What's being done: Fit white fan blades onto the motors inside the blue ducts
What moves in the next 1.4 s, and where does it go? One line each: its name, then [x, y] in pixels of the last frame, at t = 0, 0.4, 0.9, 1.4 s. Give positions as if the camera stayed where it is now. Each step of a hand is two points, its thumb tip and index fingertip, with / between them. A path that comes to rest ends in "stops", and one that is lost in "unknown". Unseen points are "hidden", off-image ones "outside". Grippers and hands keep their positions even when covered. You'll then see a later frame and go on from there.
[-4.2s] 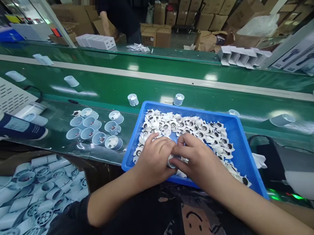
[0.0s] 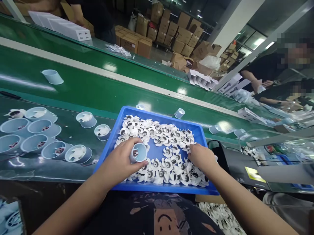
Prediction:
light blue duct with motor: [139, 153] [152, 163] [154, 169] [146, 161]
white fan blade: [190, 151] [164, 165] [154, 168] [145, 160]
left hand: [144, 160]/[142, 144] [156, 168]/[156, 153] [158, 166]/[162, 157] [154, 169]/[149, 149]
right hand: [189, 152]/[192, 151] [167, 166]/[162, 158] [155, 166]/[154, 164] [171, 183]/[164, 163]

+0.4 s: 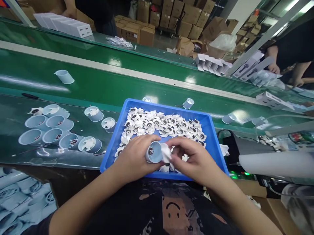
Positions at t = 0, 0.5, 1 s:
light blue duct with motor: [155, 152] [156, 158] [148, 150]
white fan blade: [166, 153] [156, 157] [147, 149]
left hand: [158, 156]/[159, 142] [160, 155]/[164, 146] [157, 157]/[150, 138]
right hand: [169, 154]/[164, 147] [157, 154]/[156, 152] [173, 171]/[166, 151]

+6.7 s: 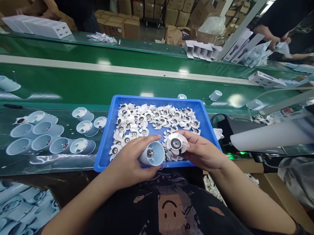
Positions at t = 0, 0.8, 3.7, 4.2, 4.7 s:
light blue duct with motor: [154, 154] [138, 151] hidden hidden hidden
bunch of light blue ducts: [37, 138] [37, 138] [25, 131] [68, 108] [100, 115]
white fan blade: [177, 144] [137, 150] hidden hidden hidden
left hand: [156, 163]/[160, 139] [149, 158]/[140, 137] [50, 133]/[37, 131] [66, 116]/[79, 112] [93, 119]/[104, 115]
right hand: [181, 141]/[171, 138] [171, 161]/[164, 165] unknown

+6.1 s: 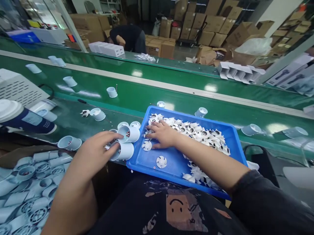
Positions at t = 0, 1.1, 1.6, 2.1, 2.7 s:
bunch of light blue ducts: [124, 142] [126, 144] [129, 146] [117, 154] [160, 122]
pile of white fan blades: [194, 145] [203, 153] [201, 157] [203, 155] [206, 156]
left hand: [116, 142]/[122, 138] [120, 143]/[125, 141] [122, 144]/[128, 143] [108, 154]/[116, 151] [165, 123]/[163, 119]
right hand: [153, 148]/[146, 137] [214, 157]/[208, 152] [181, 145]/[177, 134] [169, 143]/[169, 138] [183, 154]/[179, 146]

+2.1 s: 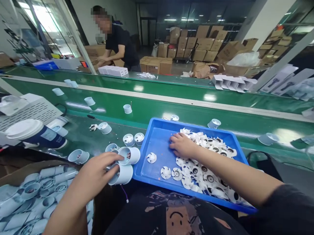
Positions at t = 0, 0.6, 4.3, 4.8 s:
light blue duct with motor: hidden hidden [231, 187] [205, 170]
bunch of light blue ducts: [124, 164] [162, 133] stops
left hand: [116, 164]/[122, 162] [167, 134]/[165, 130] [245, 200]/[246, 180] [215, 188]/[213, 156]
right hand: [172, 153]/[172, 148] [187, 164]/[183, 156] unknown

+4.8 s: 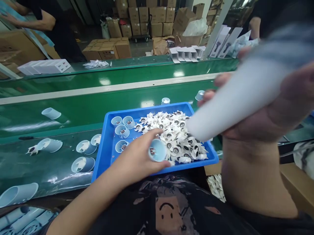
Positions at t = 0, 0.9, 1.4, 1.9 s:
white cylindrical dispenser tool: hidden [222, 126] [216, 133] [216, 133]
light blue duct with motor: [157, 150] [121, 151] [125, 148] [123, 154]
white fan blade: hidden [143, 121] [133, 133] [124, 153]
left hand: [166, 164]/[162, 134] [126, 158]/[125, 142] [132, 153]/[128, 137] [128, 149]/[126, 139]

